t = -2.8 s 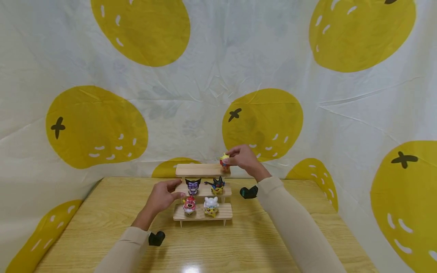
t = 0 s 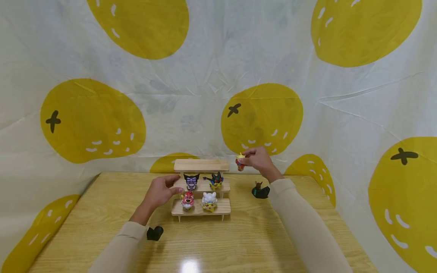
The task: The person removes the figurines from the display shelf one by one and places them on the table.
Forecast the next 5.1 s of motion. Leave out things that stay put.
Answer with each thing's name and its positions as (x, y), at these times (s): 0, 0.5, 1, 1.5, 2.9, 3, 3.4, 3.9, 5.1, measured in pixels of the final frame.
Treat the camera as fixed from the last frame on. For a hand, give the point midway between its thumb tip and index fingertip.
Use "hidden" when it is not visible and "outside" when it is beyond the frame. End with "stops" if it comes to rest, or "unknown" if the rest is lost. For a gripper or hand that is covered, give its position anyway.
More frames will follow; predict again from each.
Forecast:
yellow and red figurine: (240, 162) (241, 164) (243, 165) (244, 168) (244, 172) (244, 173) (244, 174) (244, 176) (244, 179)
right hand: (244, 158) (245, 160) (246, 162) (247, 164) (248, 168) (248, 168) (248, 170) (248, 172) (247, 176)

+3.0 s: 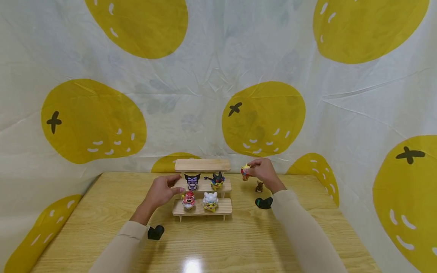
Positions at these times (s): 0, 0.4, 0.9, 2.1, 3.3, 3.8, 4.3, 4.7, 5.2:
yellow and red figurine: (246, 172) (246, 174) (246, 176) (245, 179) (245, 180) stops
right hand: (249, 168) (250, 169) (250, 172) (248, 176) stops

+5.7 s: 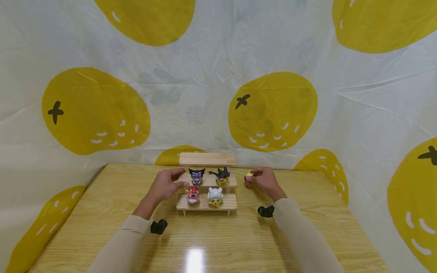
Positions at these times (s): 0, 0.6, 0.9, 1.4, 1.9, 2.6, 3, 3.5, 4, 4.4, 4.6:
yellow figurine with black hood: (222, 176) (222, 176) (222, 176) (222, 176) (222, 176) (222, 176) (221, 176) (222, 176) (227, 177) (235, 179) (239, 179)
right hand: (253, 176) (253, 178) (254, 175) (259, 169) (252, 174) (235, 176) (227, 174) (227, 175) (232, 176) (240, 178) (244, 178)

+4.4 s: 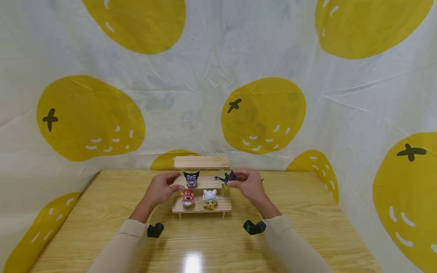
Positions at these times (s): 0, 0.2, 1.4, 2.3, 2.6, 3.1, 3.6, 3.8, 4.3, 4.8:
yellow figurine with black hood: (229, 180) (233, 180) (251, 185) (259, 187) (260, 188) (260, 189) stops
right hand: (234, 179) (237, 179) (256, 184) (265, 186) (266, 188) stops

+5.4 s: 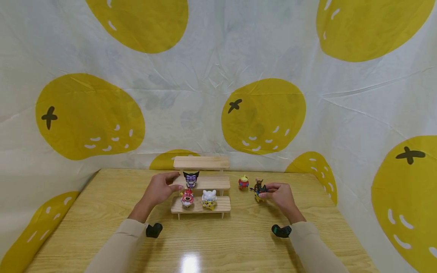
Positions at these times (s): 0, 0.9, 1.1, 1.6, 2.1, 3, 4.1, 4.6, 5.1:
right hand: (266, 192) (265, 191) (265, 191) (265, 191) (266, 191) (266, 191) (270, 185) (260, 180) (249, 180)

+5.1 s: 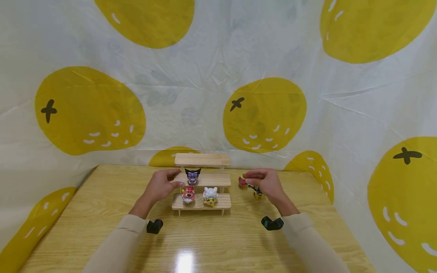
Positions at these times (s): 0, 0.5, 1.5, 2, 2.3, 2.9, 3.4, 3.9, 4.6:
right hand: (249, 178) (242, 178) (228, 177) (221, 178) (218, 178) (212, 177) (205, 176) (197, 176) (196, 175)

